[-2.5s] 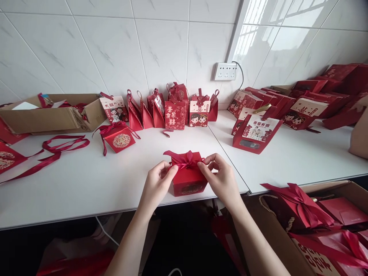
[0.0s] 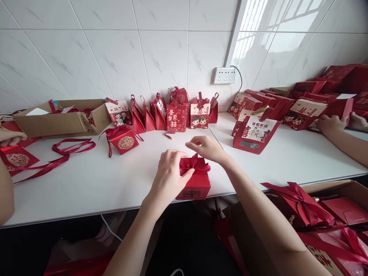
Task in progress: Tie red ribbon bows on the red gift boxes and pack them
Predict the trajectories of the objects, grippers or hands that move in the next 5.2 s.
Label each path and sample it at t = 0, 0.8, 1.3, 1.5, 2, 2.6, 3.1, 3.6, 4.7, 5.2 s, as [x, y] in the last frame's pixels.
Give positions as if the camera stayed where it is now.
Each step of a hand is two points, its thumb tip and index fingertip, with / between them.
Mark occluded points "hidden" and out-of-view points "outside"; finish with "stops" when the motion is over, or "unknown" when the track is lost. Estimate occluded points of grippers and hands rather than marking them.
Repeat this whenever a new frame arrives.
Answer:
red gift box with ribbon bow: [194, 179] [192, 181] [181, 174] [180, 174] [180, 174] [191, 184] [193, 185] [192, 186] [192, 191] [194, 192]
left hand: [189, 168]/[188, 158] [189, 169]/[191, 171] [156, 165]/[160, 162] [165, 168]/[161, 161] [166, 163]/[167, 163] [169, 182]/[175, 182] [180, 186]/[181, 190] [180, 185]/[181, 177] [176, 189]/[175, 199] [177, 190]/[178, 186]
right hand: [187, 145]/[190, 151] [194, 146]/[192, 156] [218, 184]/[214, 199] [199, 182]/[201, 161] [185, 187]/[190, 145] [200, 193]/[210, 172] [201, 194]/[209, 173] [194, 202]/[206, 168] [213, 182]/[210, 188] [219, 193]/[221, 186]

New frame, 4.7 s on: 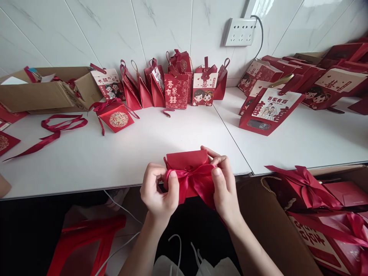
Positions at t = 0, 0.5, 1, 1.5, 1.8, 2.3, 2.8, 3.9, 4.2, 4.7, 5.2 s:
red gift box with ribbon bow: [189, 173] [191, 175] [198, 174] [198, 177] [198, 175] [198, 174] [197, 171] [193, 174] [194, 174] stops
left hand: [171, 171]/[170, 181] [172, 172]/[173, 168] [181, 171]/[195, 173] [193, 175]/[197, 178] [193, 173]/[196, 175] [193, 172]/[196, 174] [194, 171]/[197, 172] [183, 158]/[176, 173] [176, 164]/[175, 178] [172, 169]/[173, 181] [173, 165]/[174, 178]
right hand: [213, 165]/[210, 171] [220, 176]/[222, 170] [184, 203]/[186, 218] [182, 210]/[182, 225] [181, 212]/[177, 224] [175, 219]/[171, 228] [230, 195]/[232, 205] [206, 163]/[209, 172] [212, 164]/[213, 173] [218, 161]/[219, 176] [218, 160]/[221, 177]

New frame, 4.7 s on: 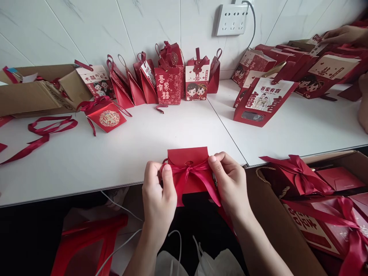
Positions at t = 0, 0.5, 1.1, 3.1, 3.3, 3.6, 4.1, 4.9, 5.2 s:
red gift box with ribbon bow: [189, 169] [189, 170] [195, 176] [203, 187] [204, 186] [205, 187] [207, 187] [209, 182] [270, 153]
left hand: [165, 166]/[166, 178] [165, 162]/[167, 175] [172, 162]/[170, 175] [213, 228]/[213, 261] [214, 226]/[212, 249] [211, 227]/[216, 262] [213, 228]/[224, 269] [210, 212]/[208, 232] [200, 153]/[199, 148]
right hand: [210, 155]/[212, 171] [210, 154]/[215, 171] [201, 215]/[212, 146] [202, 213]/[236, 154] [201, 212]/[235, 153] [202, 212]/[237, 154] [205, 211]/[240, 153] [208, 204]/[243, 149] [280, 173]/[310, 142]

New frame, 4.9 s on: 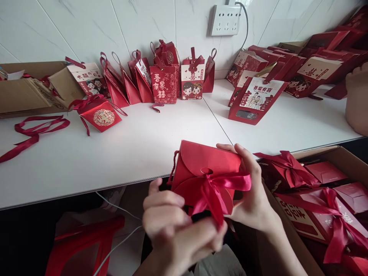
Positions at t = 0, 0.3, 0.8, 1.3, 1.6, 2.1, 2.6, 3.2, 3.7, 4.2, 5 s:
red gift box with ribbon bow: [206, 177] [263, 149] [289, 157] [283, 156] [280, 156] [256, 160] [250, 169] [247, 169] [270, 175] [289, 192] outside
left hand: [207, 205]/[206, 224] [197, 150]/[196, 146] [201, 160]/[212, 147] [300, 253]/[294, 212] [280, 225]/[295, 206] [211, 161]/[215, 166] [228, 153]/[214, 157] [210, 159]/[210, 155] [286, 210]/[304, 226] [314, 233]/outside [227, 162]/[233, 146]
right hand: [205, 200]/[237, 144] [271, 167]/[298, 138] [309, 154]/[280, 148] unknown

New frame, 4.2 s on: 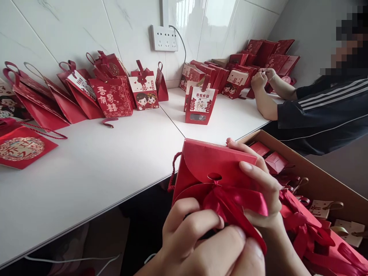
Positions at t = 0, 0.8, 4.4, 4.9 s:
red gift box with ribbon bow: [215, 184] [281, 161] hidden hidden
red gift box with ribbon and gold emblem: [19, 146] [19, 146] [19, 146] [15, 154]
left hand: [229, 213]/[254, 248] [190, 165]/[193, 149] [191, 168]/[195, 154] unknown
right hand: [223, 196]/[242, 166] [308, 158]/[284, 158] unknown

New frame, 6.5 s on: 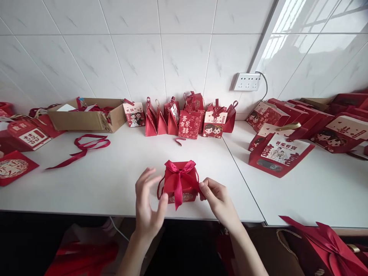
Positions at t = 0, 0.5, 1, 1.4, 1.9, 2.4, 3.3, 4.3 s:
red gift box with ribbon and gold emblem: [181, 182] [182, 184] [177, 188] [177, 187] [183, 194] [182, 193] [182, 196] [181, 197]
left hand: [166, 191]/[162, 175] [145, 183]/[149, 184] [109, 172]/[107, 178] [154, 178]/[158, 171] [169, 195]/[160, 204] [160, 187]/[151, 201] [160, 188]/[154, 204] [163, 190]/[164, 185]
right hand: [200, 180]/[205, 197] [216, 173]/[220, 189] [252, 167]/[259, 185] [234, 194]/[231, 210] [199, 191]/[204, 198] [199, 179]/[208, 192] [201, 187]/[207, 200] [182, 183]/[173, 182]

